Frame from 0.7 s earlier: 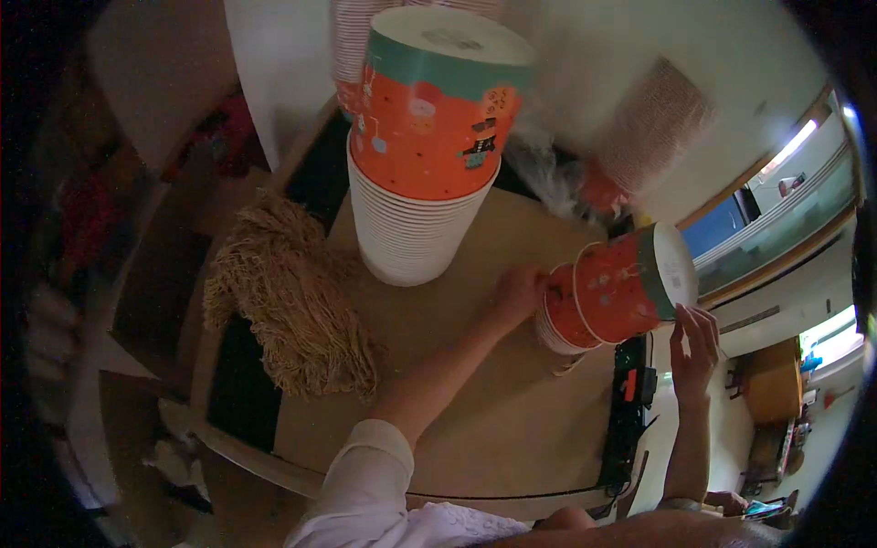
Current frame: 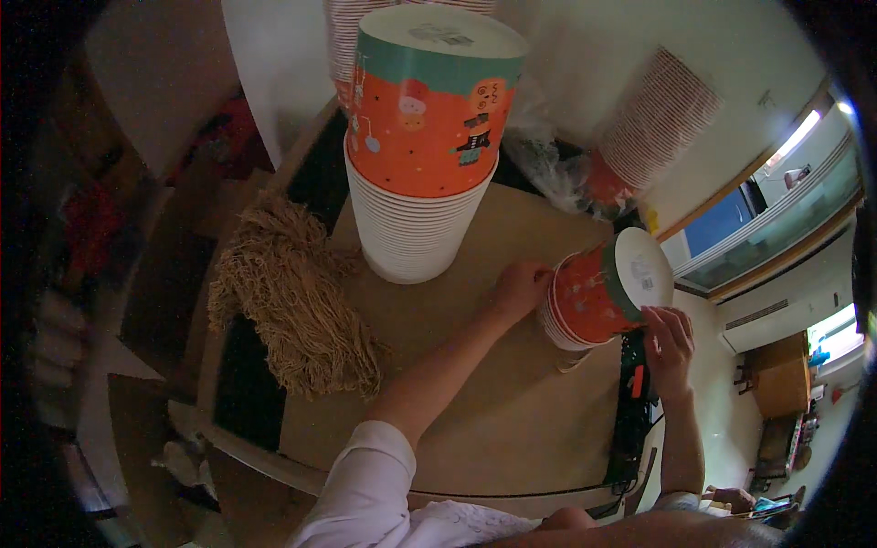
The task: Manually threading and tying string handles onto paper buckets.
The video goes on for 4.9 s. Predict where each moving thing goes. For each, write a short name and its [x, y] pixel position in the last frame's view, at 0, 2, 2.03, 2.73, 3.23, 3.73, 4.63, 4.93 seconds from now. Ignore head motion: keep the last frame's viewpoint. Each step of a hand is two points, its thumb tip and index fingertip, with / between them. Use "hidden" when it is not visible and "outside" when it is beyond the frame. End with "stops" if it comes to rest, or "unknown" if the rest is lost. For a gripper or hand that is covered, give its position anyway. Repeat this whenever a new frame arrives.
orange paper bucket with green band: [430, 104] [467, 92] [476, 74] [354, 386] [309, 386] [341, 381] [454, 331] [455, 340]
left hand: [550, 276]/[547, 272] [454, 259]/[450, 243] [456, 260]/[452, 243] [289, 426]/[287, 409] [258, 445]/[254, 424] [289, 425]/[284, 405] [400, 375]/[404, 352] [396, 382]/[400, 356]
right hand: [651, 334]/[649, 309] [517, 37]/[518, 28] [530, 18]/[528, 7] [477, 372]/[472, 363] [450, 397]/[443, 376] [583, 380]/[600, 359] [603, 362]/[612, 353] [594, 370]/[600, 371]

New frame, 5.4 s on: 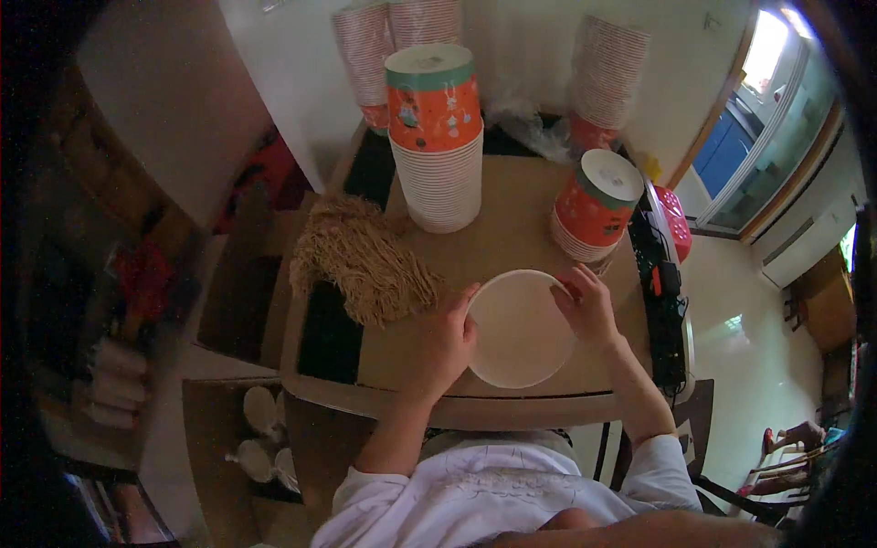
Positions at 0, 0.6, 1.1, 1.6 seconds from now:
left hand: [475, 319]/[474, 295] [503, 352]/[504, 342] [508, 349]/[508, 340] [508, 340]/[508, 331]
right hand: [558, 291]/[557, 287] [558, 355]/[563, 351] [535, 345]/[522, 334] [562, 312]/[558, 304]

